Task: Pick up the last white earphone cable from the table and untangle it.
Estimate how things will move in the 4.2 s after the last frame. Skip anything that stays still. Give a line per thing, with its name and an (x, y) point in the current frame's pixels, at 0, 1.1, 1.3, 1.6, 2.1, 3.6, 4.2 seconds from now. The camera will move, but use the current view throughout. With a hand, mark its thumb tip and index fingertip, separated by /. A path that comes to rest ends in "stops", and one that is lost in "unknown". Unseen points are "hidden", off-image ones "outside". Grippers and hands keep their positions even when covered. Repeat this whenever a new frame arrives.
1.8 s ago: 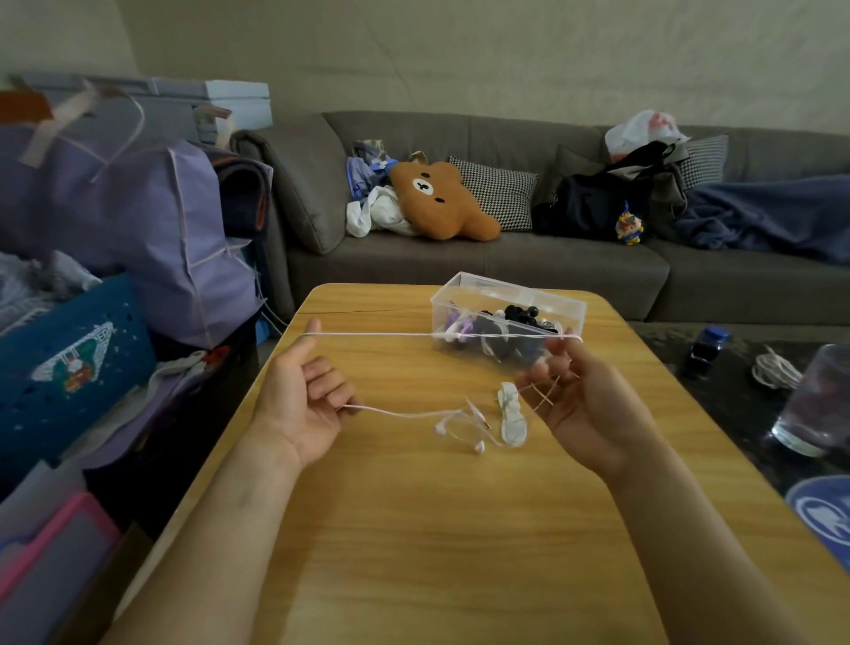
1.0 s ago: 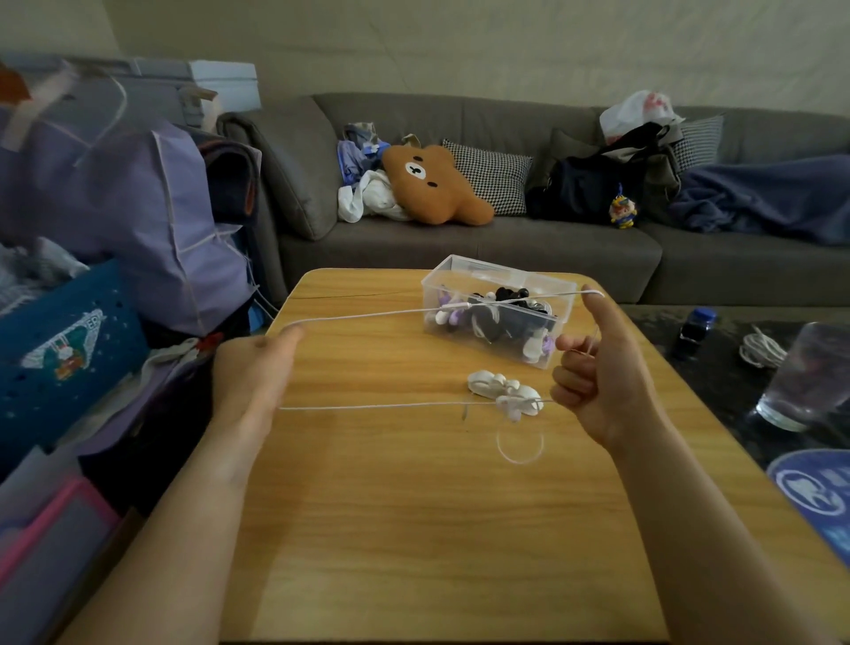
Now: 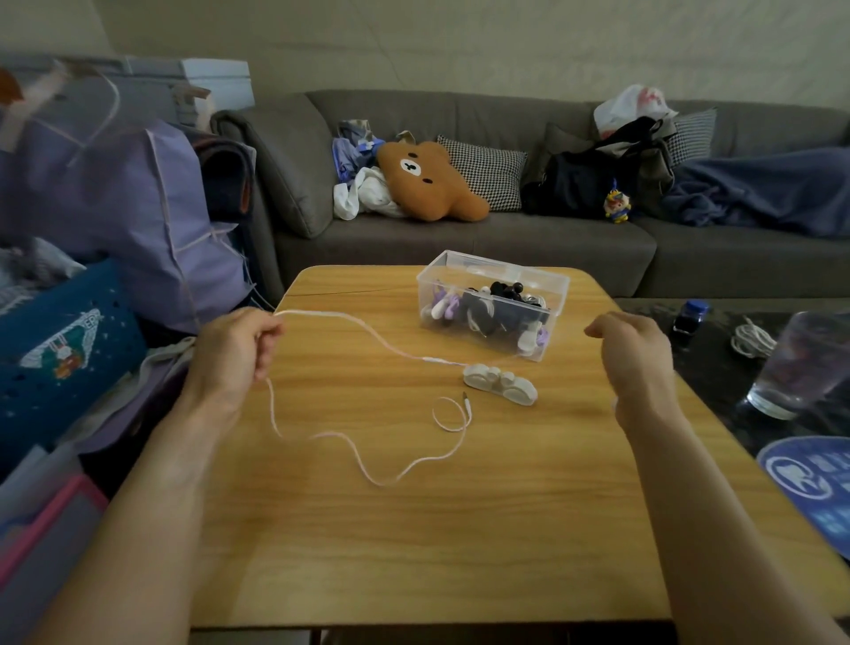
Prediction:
white earphone cable: (359, 323) (584, 377) (571, 374) (534, 326) (573, 368) (561, 464) (571, 373)
left hand: (279, 316)/(282, 337) (432, 373)/(434, 392) (435, 379)/(439, 400) (385, 360)/(384, 393) (433, 372)/(431, 411) (439, 392)/(421, 411) (409, 361)/(414, 338)
right hand: (589, 328)/(600, 317) (452, 335)/(450, 315) (423, 368)/(427, 386) (596, 287)/(566, 310) (412, 380)/(414, 378) (450, 381)/(466, 381) (413, 403)/(403, 410)

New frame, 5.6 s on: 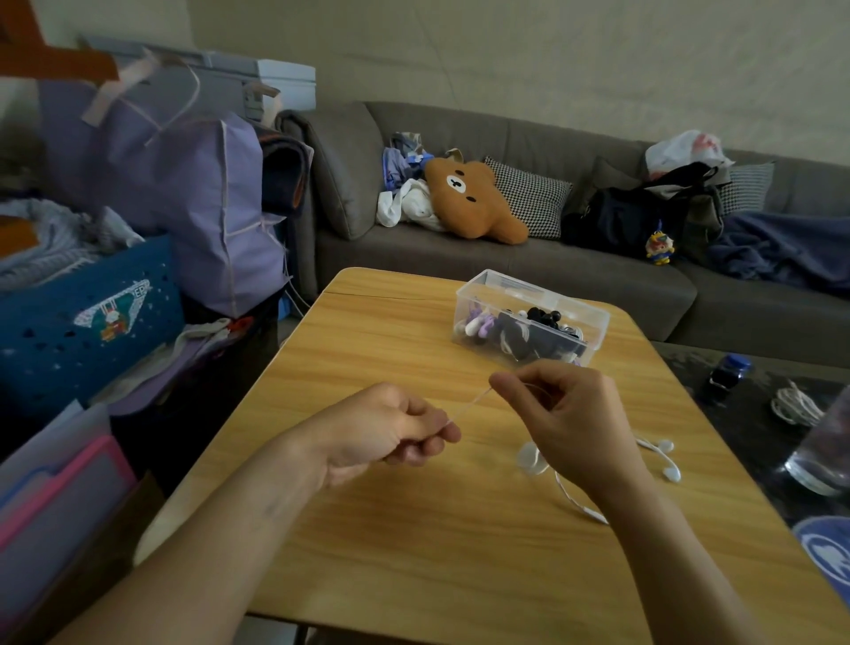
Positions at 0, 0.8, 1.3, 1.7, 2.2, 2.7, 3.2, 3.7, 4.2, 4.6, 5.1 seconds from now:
white earphone cable: (568, 497) (597, 417) (582, 415) (512, 402) (446, 361) (466, 396) (465, 356) (458, 361) (489, 385) (497, 341) (459, 377)
white cable organizer: (533, 457) (533, 457) (533, 457) (533, 457) (533, 457) (533, 457) (541, 437) (532, 436) (465, 411) (428, 392) (376, 367)
left hand: (447, 419)/(455, 444) (426, 359)/(443, 361) (453, 374)/(458, 363) (465, 403)/(447, 443) (408, 325)/(418, 341) (454, 396)/(443, 415) (383, 324)/(393, 352) (359, 321)/(369, 359) (494, 426)/(469, 389) (452, 381)/(431, 377) (361, 314)/(344, 329)
right hand: (496, 376)/(497, 390) (455, 406)/(458, 423) (425, 439)/(429, 439) (477, 411)/(497, 410) (470, 392)/(477, 426) (469, 400)/(460, 397) (527, 380)/(530, 405) (544, 380)/(546, 391) (533, 346)/(509, 353) (582, 326)/(571, 338) (584, 377)/(577, 377)

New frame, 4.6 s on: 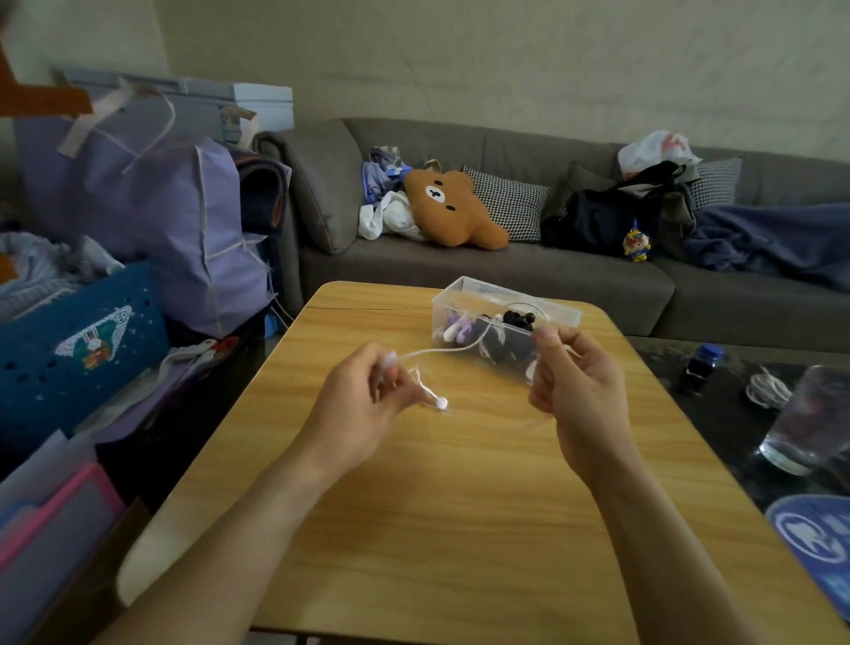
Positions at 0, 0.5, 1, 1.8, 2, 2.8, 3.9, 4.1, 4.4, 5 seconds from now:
white earphone cable: (465, 346) (432, 382) (430, 468) (461, 418) (457, 414) (430, 383) (401, 364) (385, 347) (422, 371) (388, 340)
white cable organizer: (394, 398) (344, 377) (400, 417) hidden hidden (385, 430) stops
left hand: (425, 387)/(405, 384) (333, 328)/(317, 343) (402, 388)/(389, 380) (458, 429)/(409, 450) (451, 413)/(425, 461) (411, 360)/(434, 371) (373, 332)/(403, 333) (389, 352)/(393, 312) (446, 380)/(453, 382) (366, 330)/(350, 375)
right hand: (543, 326)/(533, 339) (554, 375)/(548, 375) (535, 477)/(528, 378) (464, 404)/(463, 395) (473, 409)/(469, 397) (459, 398)/(459, 413) (437, 408)/(435, 427) (437, 415)/(424, 435) (438, 403)/(425, 427) (516, 372)/(514, 386)

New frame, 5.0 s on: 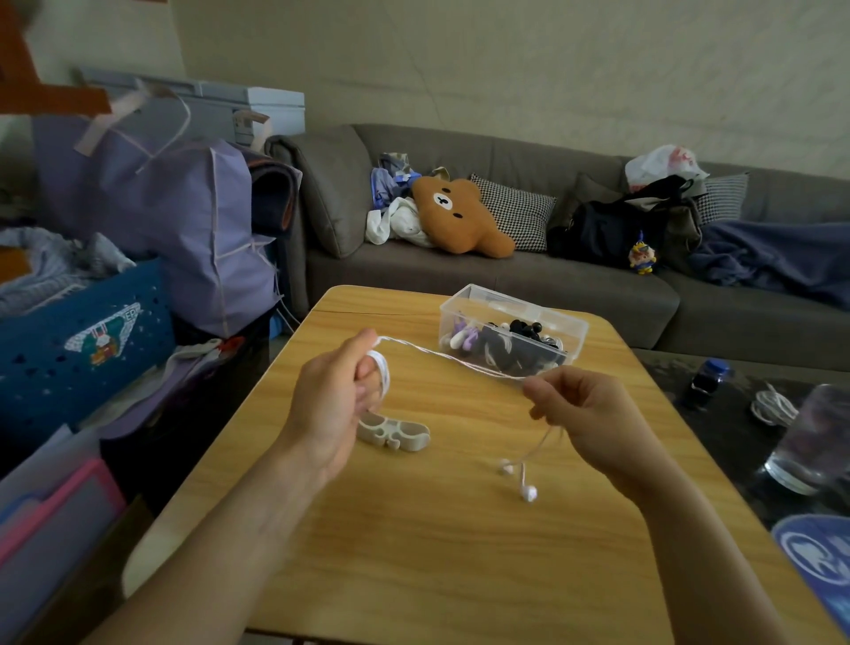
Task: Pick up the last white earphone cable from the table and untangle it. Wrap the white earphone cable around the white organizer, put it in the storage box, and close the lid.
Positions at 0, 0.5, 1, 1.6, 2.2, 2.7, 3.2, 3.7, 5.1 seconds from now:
white earphone cable: (398, 346) (402, 371) (433, 410) (407, 372) (443, 424) (408, 357) (463, 410) (415, 406) (478, 402)
left hand: (376, 335)/(361, 379) (398, 350)/(367, 394) (425, 392)/(425, 424) (421, 386)/(428, 360) (451, 396)/(430, 436) (389, 343)/(423, 332) (446, 390)/(445, 438) (412, 376)/(422, 417) (432, 428)/(429, 388)
right hand: (525, 381)/(522, 395) (521, 372)/(521, 354) (461, 390)/(457, 405) (403, 437)/(413, 466) (459, 404)/(469, 426) (439, 416)/(421, 411) (442, 411)/(439, 401) (414, 406)/(397, 388) (486, 390)/(483, 416)

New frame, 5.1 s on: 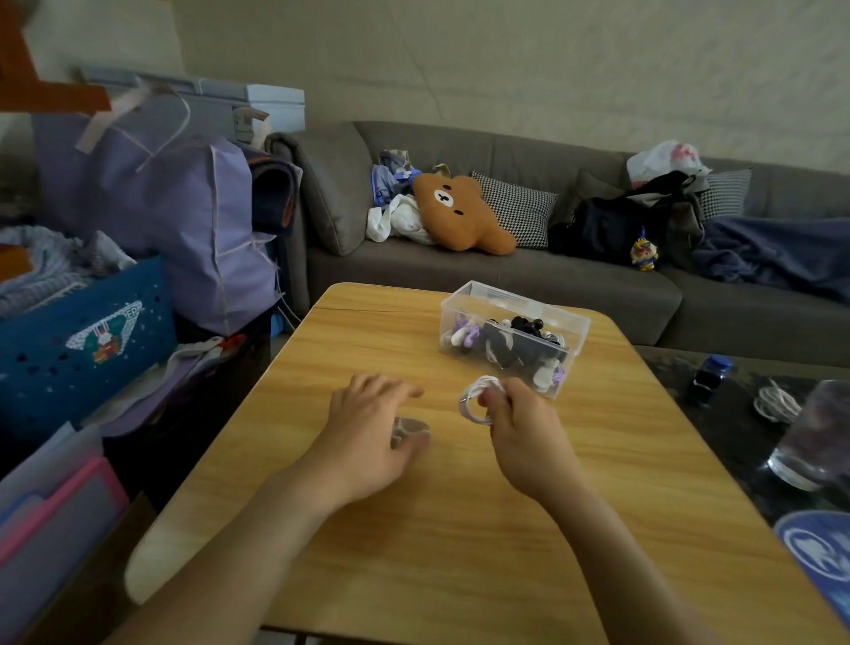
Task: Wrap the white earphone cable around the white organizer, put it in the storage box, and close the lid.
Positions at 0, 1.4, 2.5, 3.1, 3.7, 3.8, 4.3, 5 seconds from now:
white earphone cable: (479, 399) (450, 410) (471, 393) (440, 411) (447, 411) (449, 408) (440, 407) (430, 401)
white cable organizer: (406, 431) (422, 401) (447, 397) (436, 394) (431, 394) (435, 419) (433, 421) (422, 406)
left hand: (433, 425)/(430, 385) (440, 413)/(440, 407) (473, 403)/(461, 382) (431, 411)/(453, 400) (445, 410)/(449, 408) (452, 413)/(458, 414) (448, 413)/(446, 416) (428, 387)/(429, 397)
right hand: (488, 386)/(485, 412) (453, 395)/(445, 429) (458, 394)/(439, 410) (434, 416)/(432, 403) (451, 419)/(443, 411) (454, 416)/(448, 415) (444, 408)/(444, 420) (446, 393)/(445, 384)

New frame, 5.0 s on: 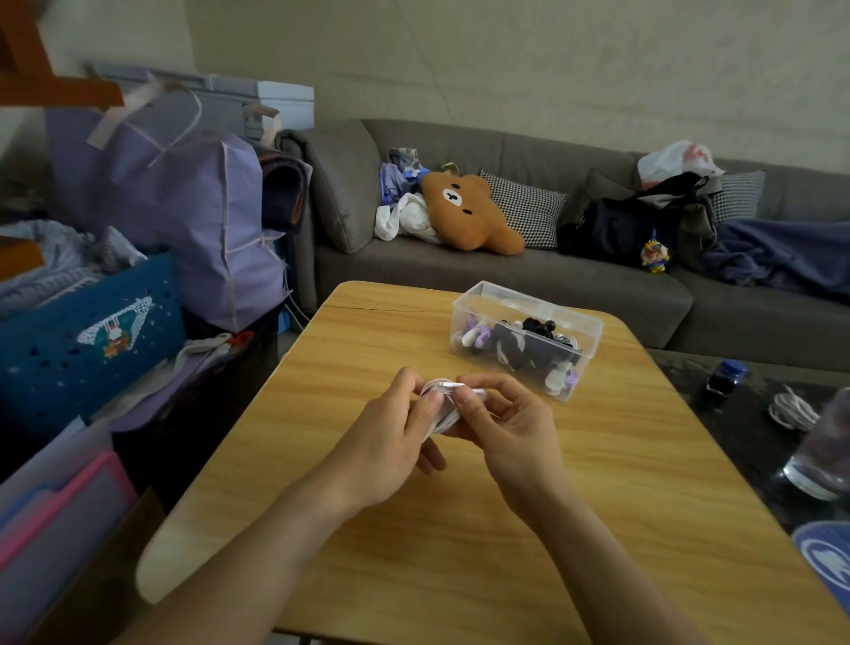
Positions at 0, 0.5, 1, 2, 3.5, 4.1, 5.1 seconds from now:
white earphone cable: (444, 403) (434, 421) (435, 406) (445, 374) (478, 320) (461, 376) (461, 376)
white cable organizer: (440, 408) (432, 415) (435, 384) (436, 350) (475, 317) (454, 376) (454, 376)
clear plastic storage box with lid: (525, 340) (525, 340) (525, 340) (525, 340) (520, 327) (491, 389) (495, 368)
left hand: (442, 388)/(442, 399) (430, 393)/(435, 411) (419, 371)/(435, 378) (432, 349)/(435, 326) (455, 368)/(434, 344) (412, 345)/(407, 325) (440, 320)/(422, 292)
right hand: (460, 395)/(458, 386) (444, 406)/(442, 411) (449, 399)/(438, 388) (457, 390)/(437, 395) (479, 330)/(505, 351) (572, 321)/(571, 324) (505, 367)/(494, 336)

